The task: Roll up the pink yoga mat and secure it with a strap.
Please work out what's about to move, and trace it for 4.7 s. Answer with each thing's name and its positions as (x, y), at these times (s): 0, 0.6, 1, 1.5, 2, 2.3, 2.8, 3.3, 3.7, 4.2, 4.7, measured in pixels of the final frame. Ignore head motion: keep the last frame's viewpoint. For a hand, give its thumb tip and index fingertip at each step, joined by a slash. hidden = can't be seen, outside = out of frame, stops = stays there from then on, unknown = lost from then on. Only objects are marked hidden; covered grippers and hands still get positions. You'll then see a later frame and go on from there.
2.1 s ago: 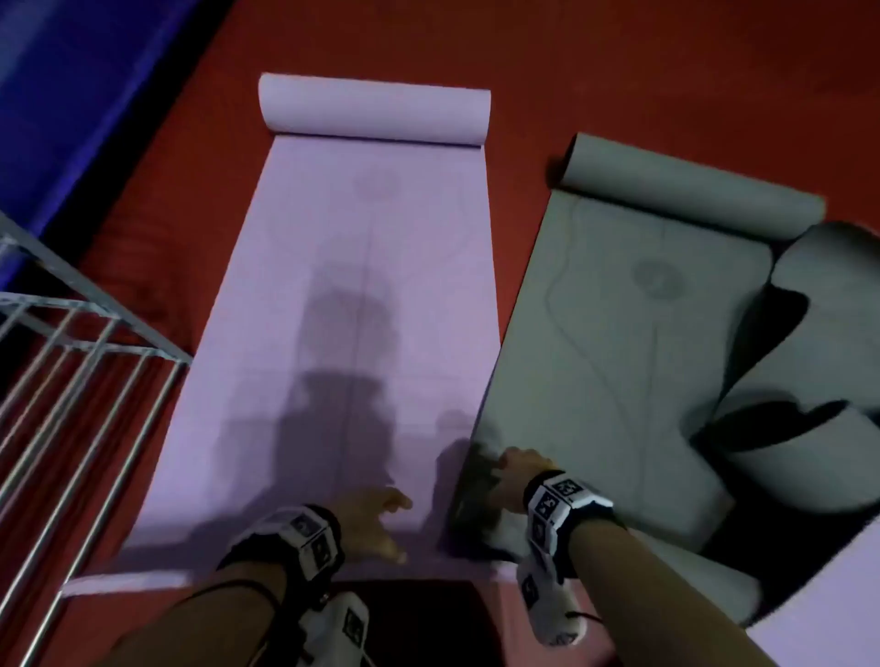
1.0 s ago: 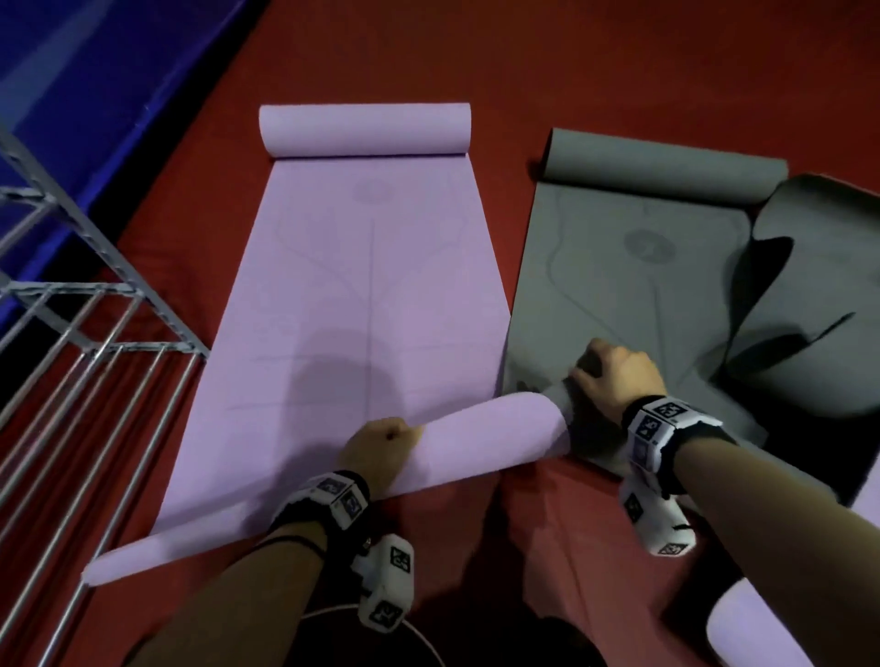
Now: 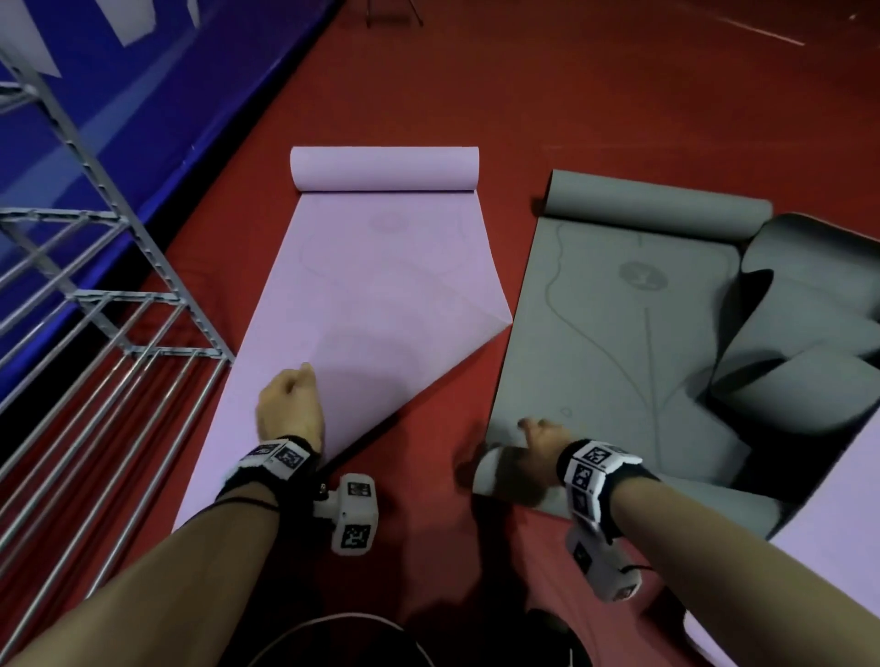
pink yoga mat: (371, 309) (376, 337) (373, 338) (375, 354) (374, 359) (375, 365) (376, 367) stops
gray yoga mat: (633, 337) (574, 372) stops
left hand: (306, 364)/(317, 388) (409, 452)/(408, 420) (365, 505)/(362, 444) (365, 519)/(353, 490) (354, 531)/(349, 510) (352, 529)/(353, 519) (346, 534)/(351, 517) (340, 545)/(346, 534) (345, 529)/(351, 493) (335, 550)/(346, 522) (351, 544)/(348, 519)
right hand: (519, 462)/(527, 434) (453, 449)/(456, 409) (474, 481)/(479, 452) (396, 526)/(403, 471) (394, 524)/(390, 497) (387, 526)/(396, 494) (388, 524)/(397, 510) (388, 521)/(399, 508) (401, 514)/(405, 509) (388, 520)/(398, 498) (406, 523)/(410, 514)

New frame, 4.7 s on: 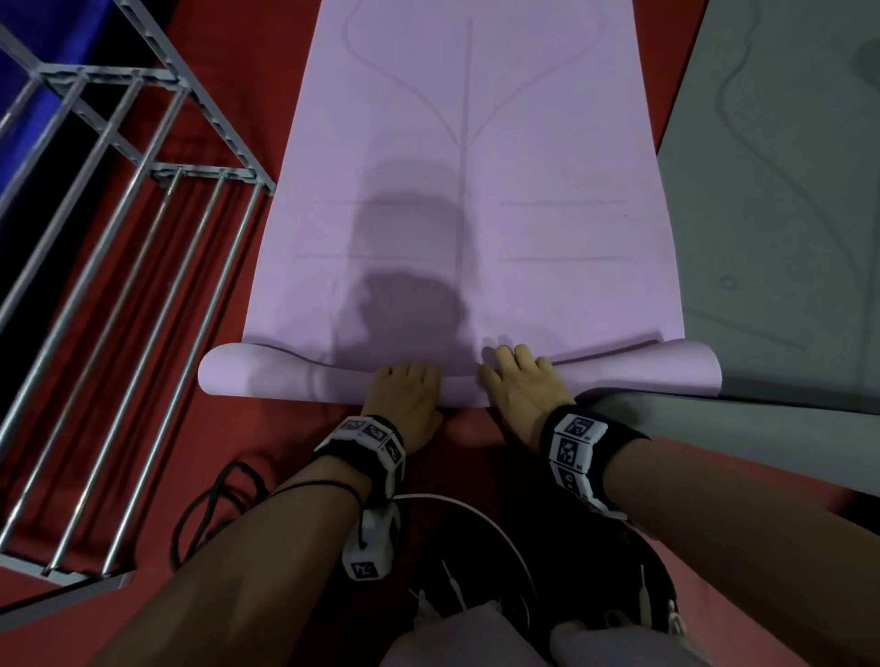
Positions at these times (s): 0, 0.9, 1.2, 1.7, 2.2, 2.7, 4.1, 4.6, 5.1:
pink yoga mat: (462, 213) (466, 211) (467, 211) (469, 200) (468, 200) (466, 212) (468, 233) (468, 219) (467, 227)
left hand: (431, 424)/(426, 394) (406, 431)/(422, 387) (419, 414)/(432, 378) (410, 448)/(412, 386) (430, 410)/(433, 363) (431, 403)/(432, 368) (413, 417)/(414, 367) (418, 386)/(422, 358) (419, 408)/(424, 374)
right hand: (499, 409)/(503, 398) (500, 403)/(493, 364) (520, 464)/(515, 389) (501, 394)/(497, 361) (523, 448)/(524, 378) (505, 422)/(504, 349) (522, 404)/(509, 349) (510, 405)/(509, 343) (520, 468)/(512, 371)

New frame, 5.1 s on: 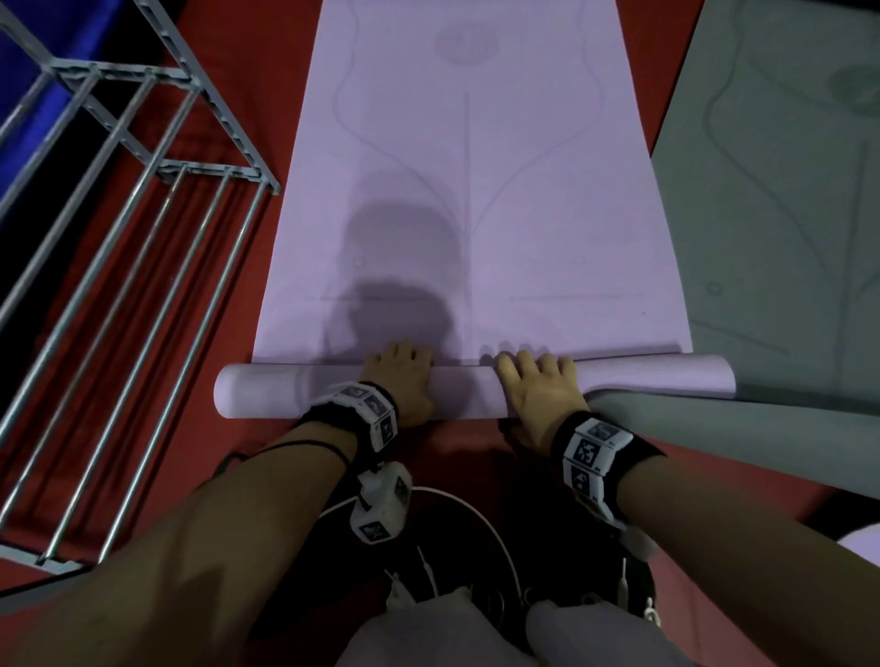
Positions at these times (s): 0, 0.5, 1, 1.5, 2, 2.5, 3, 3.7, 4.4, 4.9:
left hand: (418, 402)/(423, 369) (381, 435)/(399, 368) (403, 380)/(417, 366) (401, 383)/(407, 348) (387, 412)/(404, 350) (393, 389)/(415, 374) (391, 385)/(401, 342) (390, 377)/(405, 334) (388, 391)/(393, 348) (384, 380)/(398, 325)
right hand: (515, 460)/(508, 367) (499, 399)/(509, 345) (496, 407)/(510, 346) (495, 415)/(503, 340) (493, 393)/(501, 330) (519, 408)/(508, 352) (503, 401)/(509, 333) (507, 387)/(513, 323) (496, 398)/(524, 330) (521, 389)/(518, 312)

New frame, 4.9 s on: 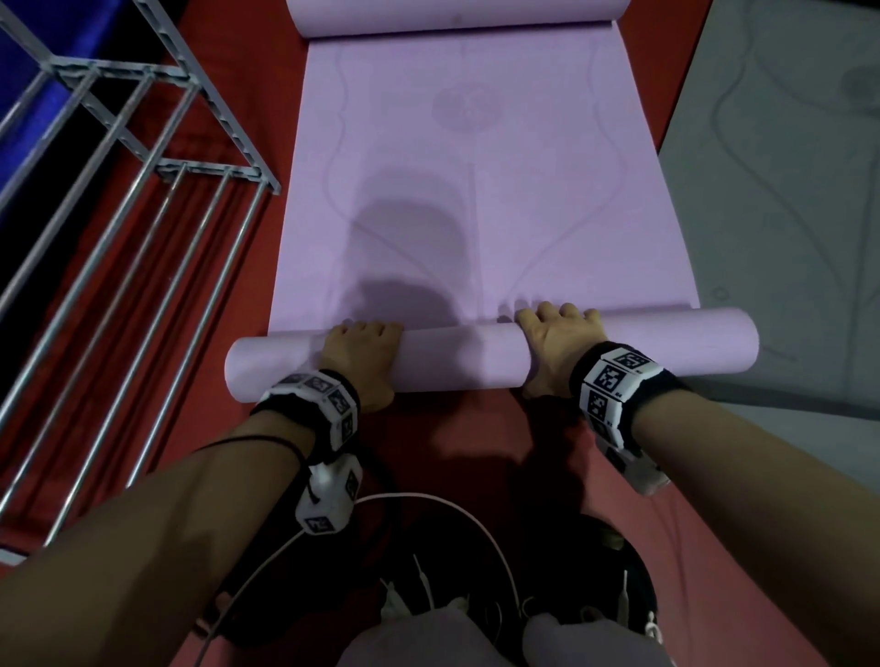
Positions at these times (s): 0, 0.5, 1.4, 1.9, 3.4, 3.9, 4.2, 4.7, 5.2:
left hand: (382, 384)/(397, 329) (371, 411)/(397, 371) (397, 379)/(411, 323) (394, 422)/(424, 379) (384, 421)/(410, 351) (432, 417)/(439, 331) (435, 398)/(421, 338) (403, 432)/(425, 363) (402, 400)/(400, 326)
right hand: (521, 395)/(519, 316) (522, 394)/(528, 336) (523, 392)/(532, 313) (502, 426)/(507, 338) (518, 415)/(525, 347) (507, 408)/(506, 313) (494, 401)/(506, 312) (493, 413)/(501, 340) (491, 412)/(512, 321)

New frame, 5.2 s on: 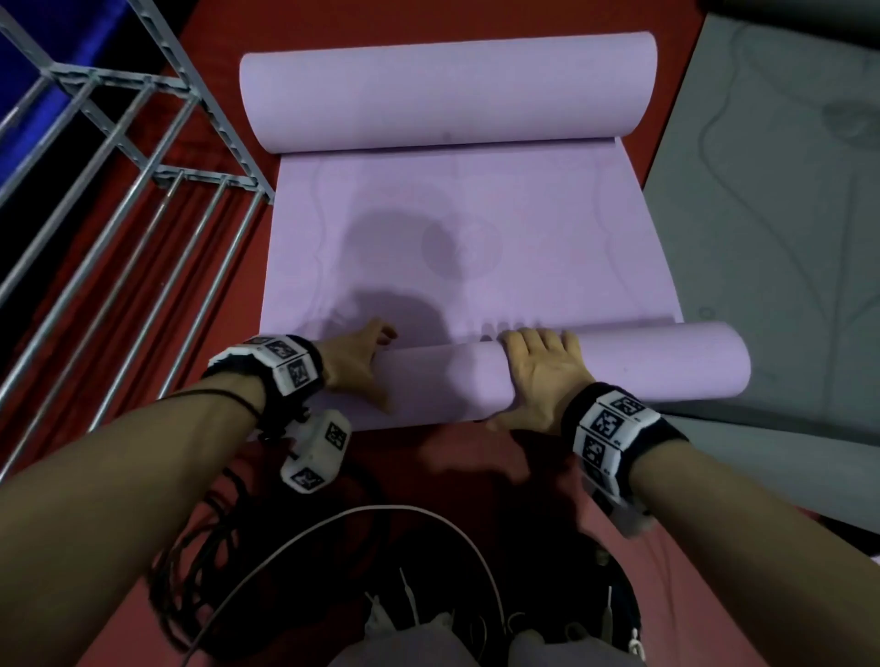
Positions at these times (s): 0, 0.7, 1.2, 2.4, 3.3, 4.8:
pink yoga mat: (462, 237) (465, 231) (466, 252) (471, 263) (470, 251) (472, 261)
left hand: (392, 412)/(393, 338) (386, 409)/(397, 335) (377, 435)/(403, 376) (381, 434)/(399, 379) (386, 413)/(391, 322) (389, 411)/(389, 313)
right hand: (481, 425)/(503, 336) (494, 405)/(508, 327) (482, 444)/(493, 350) (502, 428)/(496, 348) (475, 392)/(499, 309) (491, 381)/(517, 300)

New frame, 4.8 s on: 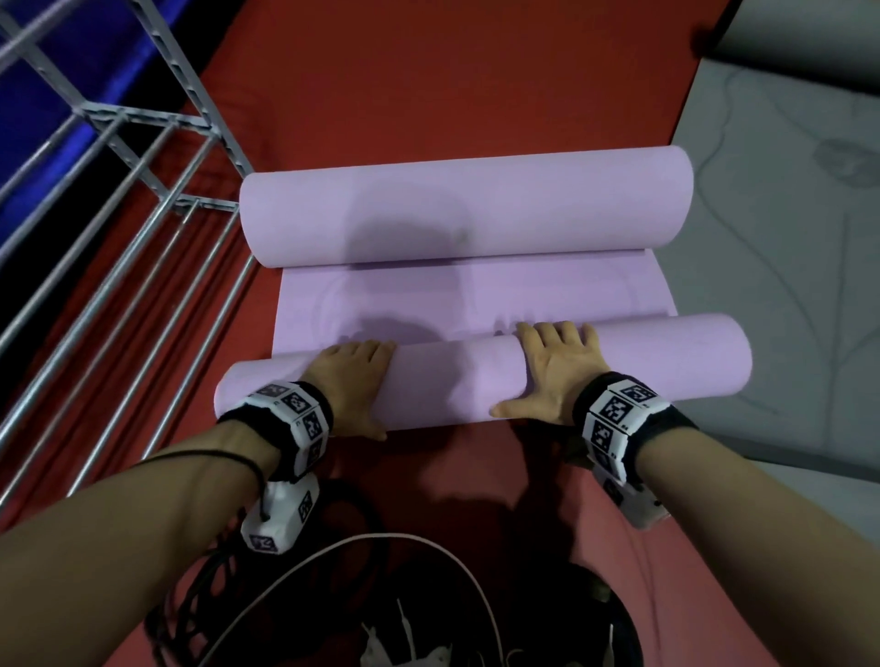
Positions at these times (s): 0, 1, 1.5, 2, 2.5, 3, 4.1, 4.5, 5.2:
pink yoga mat: (474, 292) (477, 348) (478, 329) (478, 326) (475, 336) (475, 356) (469, 326) (474, 357) (471, 329)
left hand: (390, 438)/(393, 339) (388, 467)/(402, 383) (418, 466)/(421, 362) (412, 438)/(417, 337) (399, 467)/(410, 365) (398, 489)/(420, 393) (412, 433)/(417, 339) (399, 463)/(424, 375) (401, 419)/(412, 327)
right hand: (491, 410)/(518, 329) (487, 459)/(510, 368) (486, 418)/(501, 341) (496, 430)/(498, 337) (501, 432)/(492, 353) (491, 454)/(516, 364) (520, 428)/(504, 323) (529, 451)/(504, 354) (515, 409)/(511, 330)

